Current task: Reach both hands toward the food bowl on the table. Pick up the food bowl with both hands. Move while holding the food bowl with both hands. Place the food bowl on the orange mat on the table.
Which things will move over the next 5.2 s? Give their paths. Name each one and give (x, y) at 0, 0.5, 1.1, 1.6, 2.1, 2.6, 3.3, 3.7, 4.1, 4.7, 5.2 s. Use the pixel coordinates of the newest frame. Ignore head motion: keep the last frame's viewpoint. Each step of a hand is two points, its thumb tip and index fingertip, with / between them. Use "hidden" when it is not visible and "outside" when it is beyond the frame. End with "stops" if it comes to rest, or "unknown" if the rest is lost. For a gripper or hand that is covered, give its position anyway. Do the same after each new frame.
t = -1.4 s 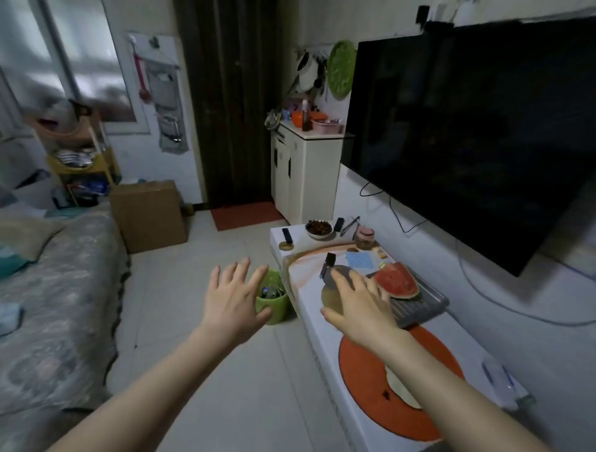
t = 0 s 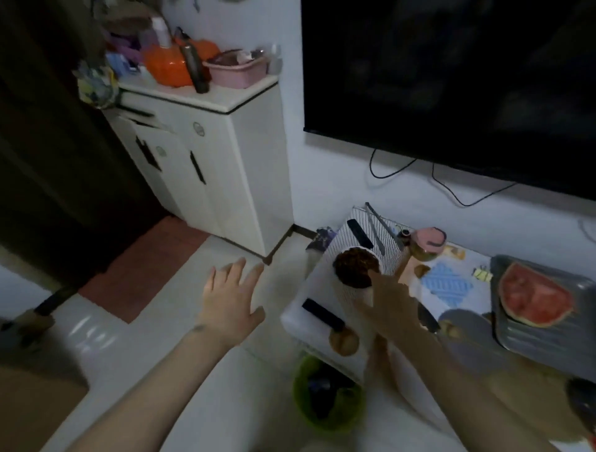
white bowl of dark stir-fried food: (357, 267) (357, 267) (357, 267) (356, 267) (355, 263) (364, 251) (422, 370) outside outside outside outside
left hand: (266, 300)/(260, 255) (275, 225)/(291, 197) (326, 239)/(356, 227) (334, 252)/(368, 250) (333, 248)/(367, 248) (340, 233)/(378, 235) (362, 335)/(432, 325) outside outside outside outside
right hand: (352, 296)/(369, 272) (326, 262)/(360, 251) (333, 270)/(372, 280) (337, 273)/(373, 288) (334, 268)/(373, 283) (337, 261)/(382, 270) (380, 411)/(477, 421) outside outside outside outside

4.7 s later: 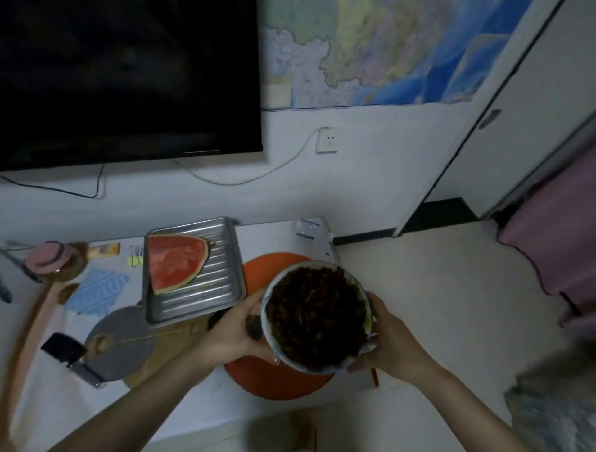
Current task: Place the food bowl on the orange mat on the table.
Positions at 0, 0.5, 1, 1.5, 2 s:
white bowl of dark stir-fried food: (317, 317) (318, 264) (309, 281) (301, 299) (303, 297)
left hand: (281, 359)/(279, 288) (312, 306)/(283, 260) (327, 309)/(287, 299) (323, 323)/(283, 321) (310, 334)/(275, 330)
right hand: (340, 368)/(351, 293) (347, 285)/(329, 247) (334, 280)/(302, 260) (324, 296)/(292, 277) (329, 277)/(296, 261)

